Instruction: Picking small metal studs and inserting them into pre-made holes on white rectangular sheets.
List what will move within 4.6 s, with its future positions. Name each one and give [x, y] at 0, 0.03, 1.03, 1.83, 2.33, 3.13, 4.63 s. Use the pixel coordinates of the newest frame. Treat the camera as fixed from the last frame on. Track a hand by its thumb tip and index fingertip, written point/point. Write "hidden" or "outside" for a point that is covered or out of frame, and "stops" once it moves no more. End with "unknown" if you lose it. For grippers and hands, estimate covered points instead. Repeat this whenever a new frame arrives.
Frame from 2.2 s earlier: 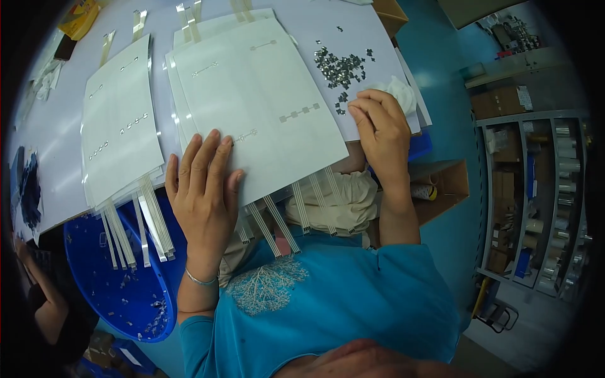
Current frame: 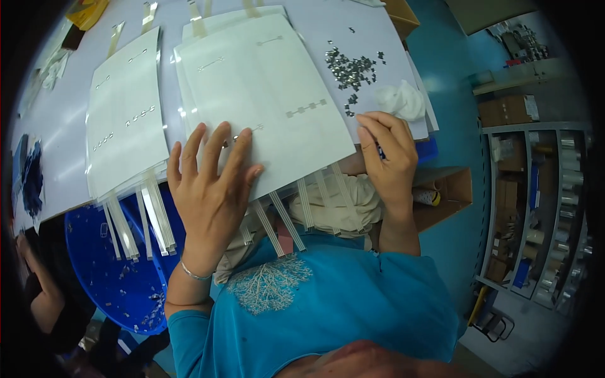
small metal stud: hidden hidden [369, 118] [269, 126] hidden hidden hidden
small metal stud: hidden hidden hidden hidden hidden [349, 107] [294, 119]
left hand: [259, 165]/[250, 131] [258, 164]/[249, 131] [258, 164]/[249, 131] [259, 164]/[239, 127] [261, 160]/[242, 126] [265, 165]/[261, 127] [290, 163]/[278, 115]
right hand: [365, 127]/[365, 113] [364, 127]/[363, 114] [375, 121]/[376, 114] [293, 142]/[278, 123] [288, 142]/[276, 128] [354, 126]/[352, 111] [362, 116]/[360, 103]

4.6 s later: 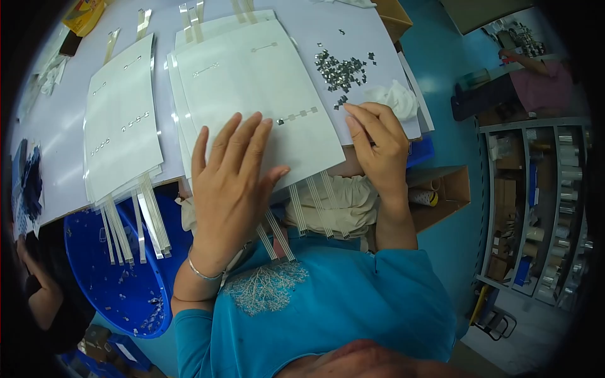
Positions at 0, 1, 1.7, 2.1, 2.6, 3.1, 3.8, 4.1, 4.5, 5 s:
small metal stud: hidden [327, 112] [292, 124] stops
small metal stud: hidden hidden hidden hidden [349, 111] [351, 116] [333, 116] [302, 122] stops
left hand: [279, 166]/[264, 119] [281, 157]/[276, 120] [282, 155]/[277, 116] [289, 156]/[285, 120] [286, 158]/[284, 118] [288, 156]/[287, 119] [287, 164]/[284, 117] [289, 165]/[280, 124] [289, 164]/[284, 120] [299, 160]/[302, 120]
right hand: [350, 117]/[348, 104] [339, 128]/[332, 110] [321, 134]/[317, 115] [351, 116]/[350, 103] [353, 119]/[354, 110] [355, 114]/[355, 110] [348, 128]/[341, 115] [326, 134]/[312, 120] [327, 142]/[318, 128] [351, 111]/[348, 99]

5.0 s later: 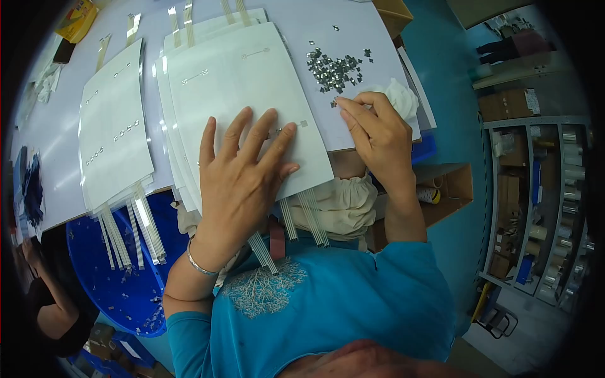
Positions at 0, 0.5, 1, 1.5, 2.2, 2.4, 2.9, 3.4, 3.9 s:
white rectangular sheet with ribbon tails: [244, 110] [244, 110] [244, 110] [244, 110] [244, 110] [244, 110] [241, 117] [246, 157] [250, 173]
small metal stud: hidden [347, 113] [345, 113] [303, 124] [308, 150] [309, 159] [313, 184] stops
left hand: [290, 165]/[292, 124] [287, 164]/[290, 122] [292, 165]/[286, 119] [293, 167]/[282, 118] [297, 165]/[301, 122] [297, 159]/[300, 123] [248, 126]/[254, 90] [254, 169]/[256, 125] [271, 165]/[252, 122]
right hand: [346, 112]/[341, 99] [368, 118]/[365, 108] [352, 125]/[348, 112] [319, 140]/[310, 121] [394, 115]/[395, 103] [374, 117]/[375, 103] [346, 121]/[340, 107] [352, 130]/[349, 115] [277, 118]/[266, 95]

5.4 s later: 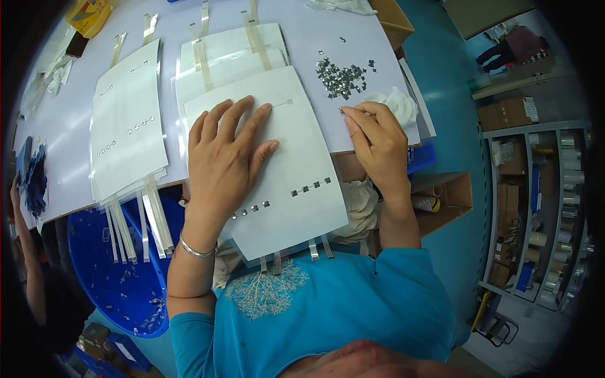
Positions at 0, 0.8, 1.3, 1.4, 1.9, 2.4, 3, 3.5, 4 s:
small metal stud: [341, 110] [299, 108] [271, 109] stops
small metal stud: hidden [325, 100] [290, 98] [289, 99] [285, 103] stops
left hand: [275, 142]/[265, 105] [276, 141]/[262, 105] [279, 143]/[260, 105] [280, 142]/[261, 104] [280, 142]/[262, 105] [250, 154]/[234, 115] [240, 152]/[221, 139] [238, 153]/[227, 125] [238, 143]/[229, 115]
right hand: [348, 119]/[346, 108] [335, 113]/[332, 100] [303, 112]/[300, 97] [301, 114]/[298, 98] [310, 105]/[306, 89] [305, 105]/[297, 91] [260, 141]/[238, 125] [317, 109]/[299, 93] [308, 113]/[295, 104]

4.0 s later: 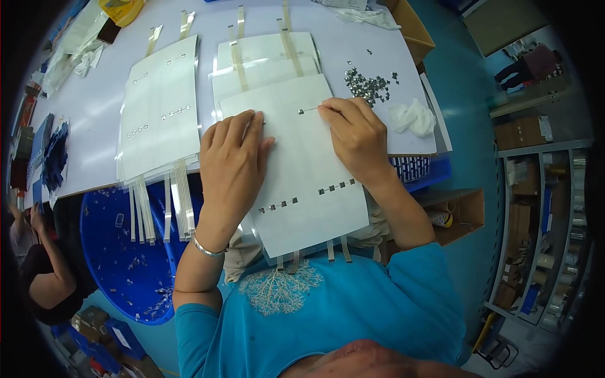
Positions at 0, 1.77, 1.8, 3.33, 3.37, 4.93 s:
left hand: [268, 140]/[261, 113] [260, 162]/[244, 145] [261, 162]/[245, 145] [249, 154]/[237, 135] [249, 154]/[237, 134] [245, 135]/[239, 117]
right hand: [335, 118]/[323, 108] [276, 144]/[257, 124] [276, 144]/[257, 124] [283, 111]/[262, 102] [281, 114]/[259, 105] [373, 177]/[373, 162]

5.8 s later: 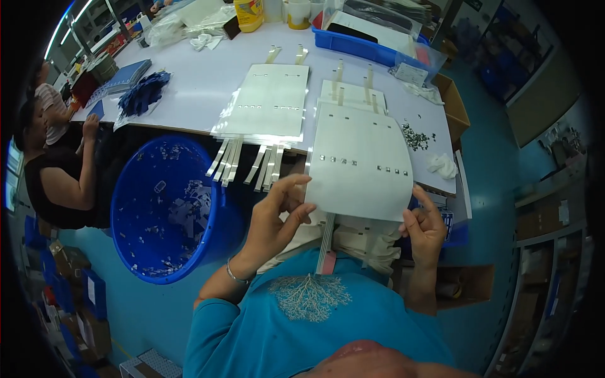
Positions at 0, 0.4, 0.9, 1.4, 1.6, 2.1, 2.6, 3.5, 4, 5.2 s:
white rectangular sheet with ribbon tails: [360, 155] [274, 74] [272, 102] stops
white rectangular sheet with ribbon tails: [352, 112] [352, 112] [352, 112] [352, 147] [354, 140] [360, 135] stops
small metal stud: hidden hidden hidden hidden hidden [413, 163] [418, 165] [337, 146] stops
left hand: [310, 207]/[305, 177] [223, 115]/[220, 103] [219, 138]/[208, 127] [344, 223]/[372, 186] [350, 209]/[374, 175] [355, 204]/[384, 168] [342, 201]/[349, 162] [337, 187]/[336, 164] [334, 183]/[333, 161] [327, 175]/[330, 149]
right hand: [401, 214]/[409, 189] [310, 118]/[306, 102] [317, 152]/[320, 134] [440, 172]/[445, 169] [419, 163]/[422, 155] [418, 170]/[419, 162] [420, 173]/[423, 166] [347, 167]/[340, 152] [346, 166]/[346, 144] [401, 166]/[399, 154]

